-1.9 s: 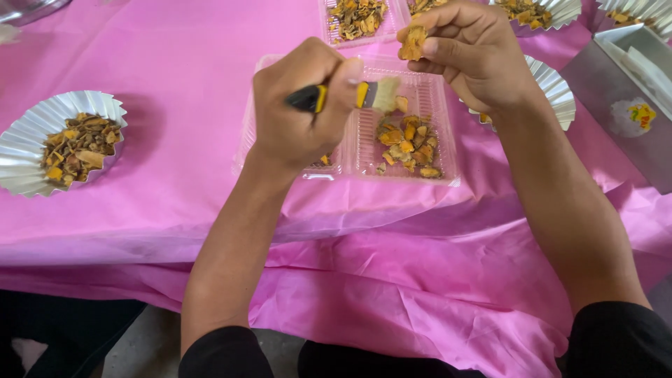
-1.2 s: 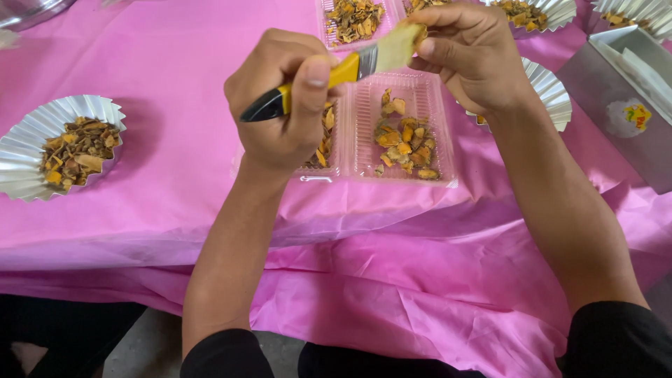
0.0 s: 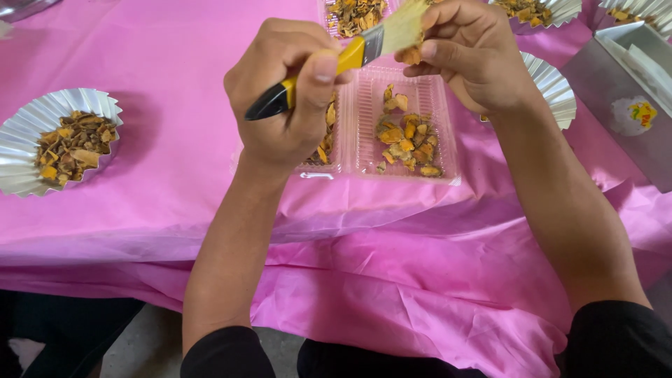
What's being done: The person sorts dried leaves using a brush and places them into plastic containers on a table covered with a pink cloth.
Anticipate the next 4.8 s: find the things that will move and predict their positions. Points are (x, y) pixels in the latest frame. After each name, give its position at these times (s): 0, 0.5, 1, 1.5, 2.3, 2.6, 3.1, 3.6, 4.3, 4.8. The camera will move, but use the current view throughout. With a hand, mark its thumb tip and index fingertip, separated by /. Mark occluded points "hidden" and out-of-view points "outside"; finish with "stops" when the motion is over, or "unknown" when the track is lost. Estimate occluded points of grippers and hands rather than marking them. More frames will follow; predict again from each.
yellow and black paintbrush: (340, 61) (339, 71) (342, 90) (342, 91) (346, 93) (344, 92) (341, 91) (341, 88) (349, 79) (350, 82)
left hand: (323, 55)/(328, 66) (322, 61)/(334, 80) (350, 65)/(346, 93) (344, 58)/(335, 92) (353, 63)/(344, 91) (352, 61)/(341, 96) (346, 59)/(333, 92) (343, 59)/(337, 87) (352, 60)/(344, 80) (352, 65)/(347, 82)
right hand: (421, 50)/(424, 25) (422, 48)/(418, 29) (419, 49)/(413, 32) (419, 50)/(412, 33) (422, 46)/(415, 26) (423, 47)/(416, 25) (421, 46)/(418, 29) (423, 47)/(420, 32) (424, 43)/(414, 45) (423, 46)/(415, 41)

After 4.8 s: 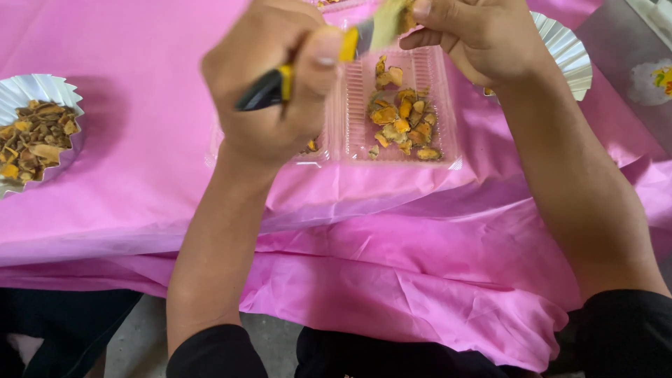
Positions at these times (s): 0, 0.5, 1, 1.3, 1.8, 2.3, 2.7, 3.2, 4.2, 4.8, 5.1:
yellow and black paintbrush: (326, 58) (325, 59) (330, 59) (323, 44) (327, 45) (326, 57) (329, 58) (326, 66) (325, 48) (325, 62) (334, 59)
left hand: (323, 36)/(325, 57) (326, 36)/(322, 64) (332, 30)/(322, 62) (315, 26)/(316, 49) (316, 25)/(317, 47) (330, 27)/(320, 57) (332, 29)/(321, 58) (338, 37)/(325, 71) (342, 28)/(328, 58) (335, 29)/(321, 61) (346, 35)/(332, 63)
right hand: (418, 9)/(409, 4) (420, 12)/outside (415, 9)/(404, 3) (412, 11)/(406, 1) (408, 8)/outside (409, 6)/outside (409, 8)/outside (410, 8)/outside (407, 10)/outside stops

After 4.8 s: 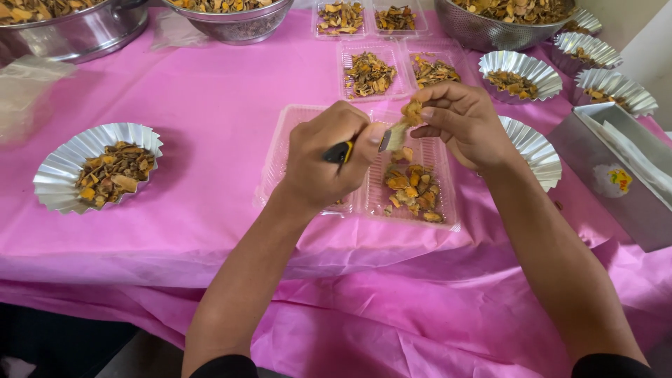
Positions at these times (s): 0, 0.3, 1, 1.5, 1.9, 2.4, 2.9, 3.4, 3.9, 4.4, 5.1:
broad dried orange slice: (413, 112) (413, 112) (413, 112) (410, 113) (417, 113) (432, 101) (499, 159) hidden hidden hidden hidden
small dried tan slice: (405, 154) (405, 154) (405, 154) (405, 154) (405, 154) (405, 154) (405, 154) (401, 152) (405, 136) (403, 127) (408, 123)
left hand: (378, 125)/(363, 143) (385, 130)/(371, 145) (381, 131)/(368, 143) (379, 131)/(366, 146) (376, 129)/(366, 142) (383, 126)/(364, 146) (380, 132)/(367, 142) (385, 129)/(365, 146) (390, 130)/(373, 142) (365, 115)/(355, 136) (379, 118)/(365, 140)
right hand: (423, 112)/(417, 98) (423, 112)/(417, 99) (422, 112)/(415, 98) (420, 112)/(415, 98) (425, 110)/(419, 95) (441, 99)/(435, 83) (498, 136)/(503, 117) (407, 154)/(398, 151) (406, 137)/(403, 129) (405, 129)/(406, 121) (406, 122)/(407, 108)

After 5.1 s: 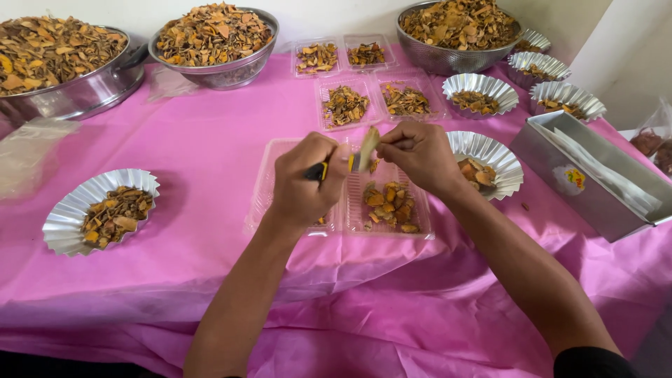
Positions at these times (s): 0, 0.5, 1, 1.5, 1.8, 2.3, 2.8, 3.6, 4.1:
yellow and black paintbrush: (340, 165) (345, 153) (335, 151) (340, 153) (336, 150) (339, 162) (338, 162) (336, 152) (330, 156)
small dried tan slice: (377, 148) (386, 129) (384, 130) (383, 135) (386, 125) (383, 133) stops
left hand: (345, 146)/(337, 166) (346, 152)/(341, 161) (329, 145)/(326, 159) (338, 150)/(335, 160) (335, 151)/(331, 158) (342, 155)/(336, 165) (338, 148)/(332, 166) (330, 148)/(332, 161) (318, 147)/(323, 159)
right hand: (377, 147)/(377, 134) (388, 133)/(388, 132) (387, 132)/(387, 134) (385, 136)/(388, 136) (387, 133)/(389, 132) (388, 137)/(390, 115) (386, 144)/(374, 129) (386, 142)/(376, 121) (386, 141)/(378, 119)

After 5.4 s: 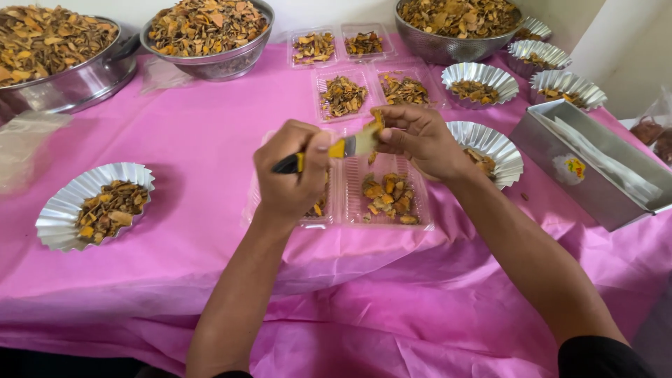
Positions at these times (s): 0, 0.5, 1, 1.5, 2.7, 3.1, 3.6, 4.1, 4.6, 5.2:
small dried tan slice: (377, 123) (378, 124) (391, 120) hidden hidden hidden hidden hidden hidden hidden
dried orange-brown slice: hidden hidden hidden hidden (370, 134) (372, 123) (372, 126) (372, 128) (373, 127) (377, 118)
left hand: (326, 136)/(325, 153) (325, 135)/(325, 154) (328, 138)/(324, 155) (322, 138)/(318, 147) (343, 143)/(330, 160) (341, 144)/(330, 158) (339, 141)/(329, 157) (345, 142)/(333, 156) (348, 143)/(333, 156) (354, 142)/(344, 148)
right hand: (385, 133)/(377, 112) (386, 134)/(378, 114) (398, 123)/(388, 109) (441, 145)/(437, 128) (377, 132)/(380, 133) (386, 126)/(383, 126) (380, 129)/(384, 127) (380, 130)/(382, 129) (381, 127)/(383, 128) (385, 122)/(388, 123)

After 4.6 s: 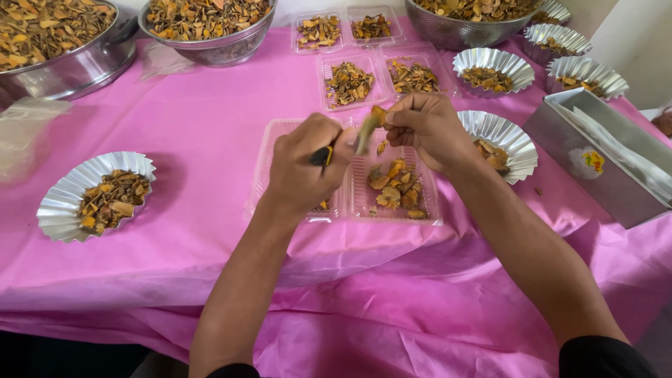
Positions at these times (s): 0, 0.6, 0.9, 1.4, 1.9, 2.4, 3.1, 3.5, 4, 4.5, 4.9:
yellow and black paintbrush: (342, 148) (341, 146) (341, 149) (342, 144) (345, 141) (346, 139) (336, 145) (317, 128) (331, 140) (336, 144) (340, 136)
left hand: (354, 133)/(338, 147) (360, 133)/(349, 138) (352, 134)/(342, 151) (357, 129)/(350, 144) (357, 131)/(353, 139) (359, 135)/(353, 140) (348, 133)/(340, 147) (318, 113)/(319, 134) (341, 125)/(336, 142) (351, 129)/(343, 144) (348, 125)/(345, 136)
right hand: (387, 116)/(389, 117) (392, 111)/(395, 111) (394, 112)/(396, 111) (391, 112)/(393, 113) (392, 112)/(394, 112) (391, 114)/(393, 114) (390, 114)/(393, 113) (387, 111)/(389, 104) (394, 112)/(390, 105) (389, 112)/(391, 97) (388, 108)/(395, 81)

